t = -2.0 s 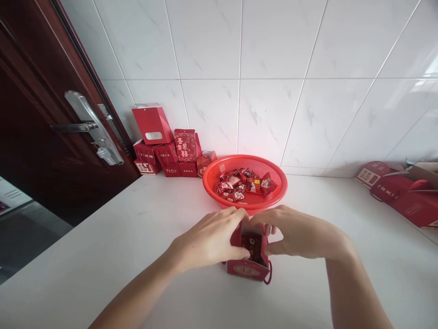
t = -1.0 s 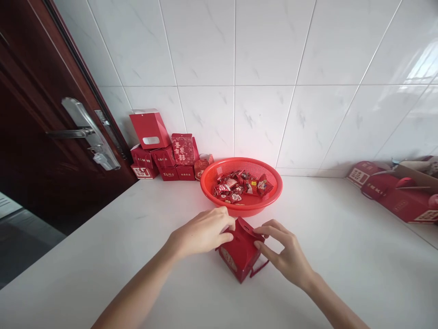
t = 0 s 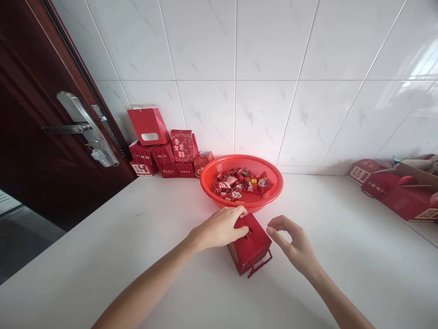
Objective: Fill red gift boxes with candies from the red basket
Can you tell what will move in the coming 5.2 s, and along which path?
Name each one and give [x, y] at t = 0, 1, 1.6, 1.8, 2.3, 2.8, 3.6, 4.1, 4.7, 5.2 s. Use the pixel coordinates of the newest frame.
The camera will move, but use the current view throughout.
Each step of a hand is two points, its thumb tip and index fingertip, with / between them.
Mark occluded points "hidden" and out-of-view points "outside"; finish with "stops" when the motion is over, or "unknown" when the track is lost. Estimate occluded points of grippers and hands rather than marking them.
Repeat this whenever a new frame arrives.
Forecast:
dark red gift box with red cord handles: [248, 245] [252, 245] [252, 247] [251, 246] [250, 245] [249, 245] [254, 248] [255, 249] [255, 248] [264, 237]
left hand: [247, 228]/[247, 219] [252, 224]/[252, 218] [253, 227]/[255, 219] [252, 221]/[254, 220] [254, 223]/[253, 223] [247, 225]/[250, 215] [251, 222]/[239, 224] [241, 240]/[249, 220] [243, 239]/[248, 224] [270, 212]/[271, 196]
right hand: [267, 226]/[269, 230] [262, 239]/[258, 240] [261, 239]/[256, 241] [261, 240]/[255, 241] [264, 234]/[264, 235] [262, 261]/[272, 265] [289, 224]/[290, 236] [265, 247]/[265, 246] [264, 242]/[267, 243] [262, 211]/[273, 224]

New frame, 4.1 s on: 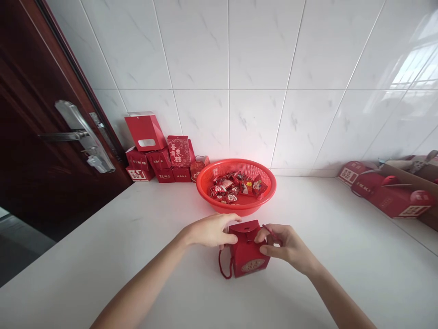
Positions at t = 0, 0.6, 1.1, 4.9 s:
dark red gift box with red cord handles: [249, 249] [249, 249] [256, 236] hidden
left hand: [236, 242]/[244, 222] [238, 240]/[243, 226] [261, 212]/[263, 197] unknown
right hand: [259, 246]/[259, 246] [257, 242]/[260, 244] [254, 212]/[265, 224] unknown

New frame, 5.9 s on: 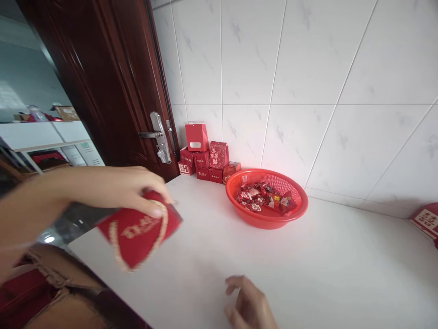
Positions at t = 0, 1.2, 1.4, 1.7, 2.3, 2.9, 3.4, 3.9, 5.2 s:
red gift box with tan rope handles: [140, 228] [248, 244] [250, 245] [250, 252] [251, 252] [254, 255] [253, 264] [257, 254] [251, 247]
left hand: [165, 205]/[163, 207] [226, 240]/[225, 243] [233, 238]/[230, 246] [241, 264]/[235, 258] [241, 257]/[244, 243] [249, 271]/[246, 243] [252, 285]/[258, 239] [251, 265]/[255, 246] [258, 205]/[261, 199]
right hand: [224, 313]/[221, 293] [248, 270]/[262, 235] [265, 253]/[264, 231] [253, 241]/[244, 246] [247, 239]/[258, 227] [275, 260]/[259, 224] [273, 276]/[261, 228] [273, 260]/[267, 229] [282, 184]/[282, 185]

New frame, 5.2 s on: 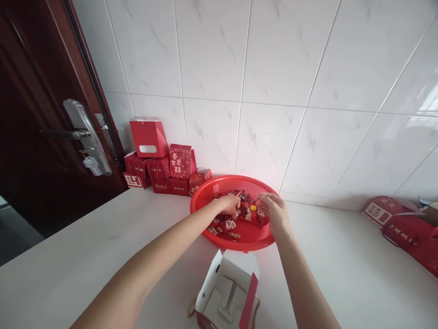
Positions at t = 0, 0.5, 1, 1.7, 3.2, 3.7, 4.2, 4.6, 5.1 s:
handful of red and white wrapped candies: hidden [244, 190] [265, 197] [262, 197] [271, 197] stops
left hand: [234, 221]/[236, 213] [244, 194]/[246, 193] [244, 195]/[253, 194] [246, 186]/[237, 190] [224, 217]/[223, 211] [223, 223]/[220, 212] [230, 206]/[226, 204] [224, 220]/[228, 199] [228, 203]/[229, 207]

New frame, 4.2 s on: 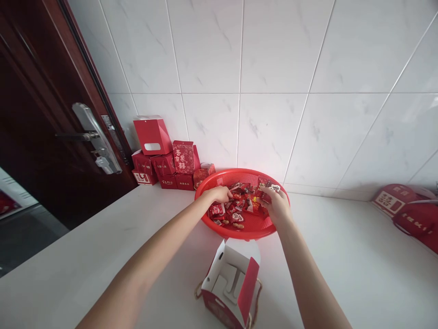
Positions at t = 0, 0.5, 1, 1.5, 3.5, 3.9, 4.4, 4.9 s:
left hand: [233, 199]/[230, 197] [228, 212]/[231, 192] [231, 196]/[233, 199] [233, 200]/[235, 202] [228, 206]/[230, 205] [236, 194]/[237, 196] [237, 194]/[236, 196] [225, 205]/[228, 207]

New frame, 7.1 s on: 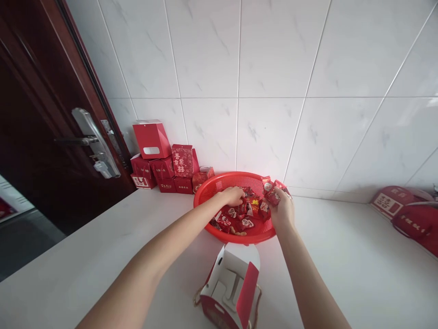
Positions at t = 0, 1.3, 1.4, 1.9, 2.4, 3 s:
handful of red and white wrapped candies: hidden [269, 200] [272, 205] [271, 212] [276, 209] [289, 205]
orange-red candy with gold lettering: hidden [235, 198] [241, 201] [239, 209] [241, 213] [250, 218]
left hand: [241, 203]/[243, 204] [235, 203]/[238, 190] [239, 208]/[238, 193] [243, 218]/[239, 205] [245, 219]/[243, 205] [238, 242]/[234, 241]

